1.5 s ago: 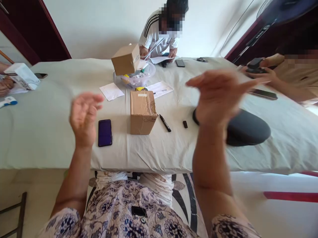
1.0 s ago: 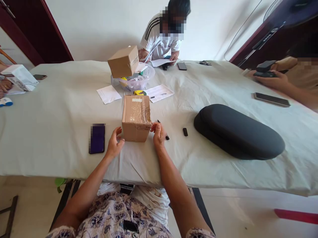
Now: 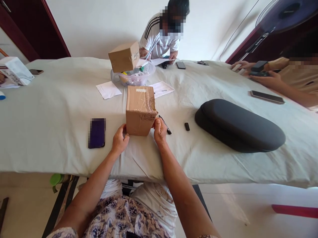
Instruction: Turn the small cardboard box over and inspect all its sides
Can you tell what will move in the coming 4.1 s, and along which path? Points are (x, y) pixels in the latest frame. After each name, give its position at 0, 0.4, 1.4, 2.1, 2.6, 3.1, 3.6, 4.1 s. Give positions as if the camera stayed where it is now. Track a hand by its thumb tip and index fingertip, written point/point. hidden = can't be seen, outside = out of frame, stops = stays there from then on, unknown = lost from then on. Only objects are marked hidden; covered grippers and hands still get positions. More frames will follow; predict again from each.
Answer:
small brown cardboard box with scribbled corner: (141, 111) (139, 110) (138, 111) (136, 108) (139, 102) (129, 108) (135, 114) (131, 114)
left hand: (126, 135)/(126, 124) (126, 134)/(127, 125) (126, 134)/(124, 123) (126, 125)/(118, 113) (153, 113)/(149, 101) (138, 123)/(130, 111) (115, 113)/(115, 111) (121, 118)/(113, 110)
right hand: (159, 119)/(152, 123) (157, 119)/(150, 124) (151, 125)/(148, 123) (150, 122)/(150, 115) (149, 122)/(147, 114) (143, 129)/(144, 116) (151, 121)/(151, 114) (142, 128)/(142, 120)

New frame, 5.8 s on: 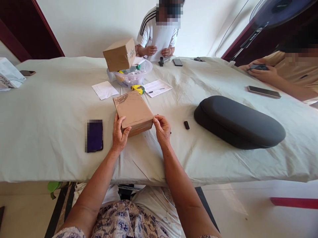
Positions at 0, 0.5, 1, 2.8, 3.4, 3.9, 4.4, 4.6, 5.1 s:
left hand: (129, 128)/(124, 118) (121, 126)/(118, 116) (116, 124)/(116, 115) (132, 126)/(116, 115) unknown
right hand: (154, 119)/(152, 119) (153, 119)/(150, 117) (157, 119)/(154, 114) (135, 129)/(137, 124) (132, 133)/(133, 128) (142, 125)/(146, 121) (161, 117)/(162, 115) (162, 117)/(161, 123) (160, 119)/(160, 122)

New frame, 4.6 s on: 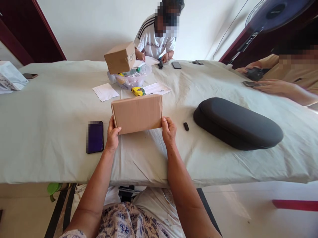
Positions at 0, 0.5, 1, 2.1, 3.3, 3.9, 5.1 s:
small brown cardboard box with scribbled corner: (137, 114) (137, 120) (137, 120) (137, 120) (133, 118) (131, 115) (137, 110)
left hand: (120, 128)/(118, 116) (116, 124)/(106, 115) (130, 130)/(113, 118) (125, 126)/(111, 117) (116, 123)/(112, 116) (107, 123)/(112, 120) (115, 122)/(115, 117)
right hand: (162, 119)/(161, 124) (160, 121)/(160, 124) (147, 126)/(158, 118) (161, 120)/(162, 116) (159, 120)/(156, 115) (156, 120)/(154, 114) (168, 119)/(163, 113)

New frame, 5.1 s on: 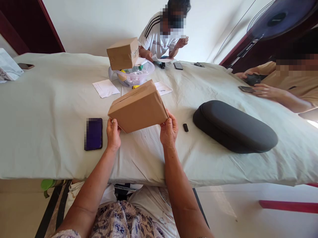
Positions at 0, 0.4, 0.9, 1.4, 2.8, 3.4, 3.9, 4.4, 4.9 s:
small brown cardboard box with scribbled corner: (138, 108) (139, 108) (137, 110) (135, 114) (140, 112) (140, 113) (138, 112) stops
left hand: (116, 120)/(115, 114) (130, 124)/(115, 113) (137, 128)/(114, 114) (121, 121)/(111, 114) (135, 128)/(113, 111) (133, 127)/(113, 112) (129, 125)/(111, 112) (119, 121)/(114, 114) (122, 125)/(113, 114)
right hand: (169, 119)/(164, 112) (156, 121)/(163, 116) (140, 125)/(163, 113) (156, 120)/(157, 117) (141, 127)/(166, 111) (153, 121)/(163, 111) (163, 121)/(162, 113) (164, 119)/(161, 113) (154, 121)/(160, 110)

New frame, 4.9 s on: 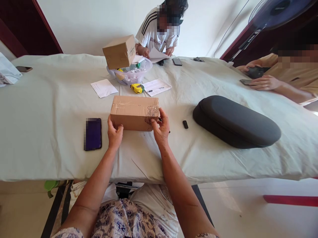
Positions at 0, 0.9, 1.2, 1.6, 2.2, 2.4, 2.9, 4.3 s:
left hand: (121, 124)/(112, 114) (122, 121)/(114, 116) (123, 121)/(113, 116) (130, 125)/(110, 113) (130, 125)/(111, 114) (130, 122)/(111, 114) (131, 124)/(110, 113) (120, 130)/(116, 124)
right hand: (152, 119)/(158, 109) (150, 120)/(154, 113) (149, 120)/(154, 113) (149, 119)/(156, 112) (145, 121)/(158, 109) (138, 124)/(158, 109) (135, 125)/(157, 116) (131, 112)/(130, 110)

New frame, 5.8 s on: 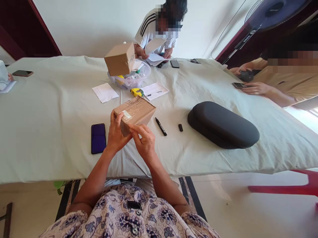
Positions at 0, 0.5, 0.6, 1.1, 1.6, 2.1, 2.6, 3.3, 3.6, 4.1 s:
small brown cardboard box with scribbled corner: (134, 115) (135, 118) (135, 118) (135, 121) (125, 118) (128, 119) (126, 115) (134, 121) stops
left hand: (137, 132)/(123, 112) (130, 136)/(122, 113) (129, 136)/(121, 113) (126, 135)/(121, 112) (118, 132)/(106, 112) (115, 127)/(105, 114) (114, 122)/(104, 118) (127, 127)/(115, 125) (130, 128)/(115, 125) (125, 128)/(115, 125)
right hand: (132, 129)/(127, 126) (152, 118)/(151, 114) (154, 118)/(153, 114) (156, 121)/(153, 119) (147, 127)/(145, 124) (155, 124)/(153, 118) (142, 133)/(143, 125) (140, 129)/(155, 122) (136, 129)/(155, 120) (153, 132)/(151, 129)

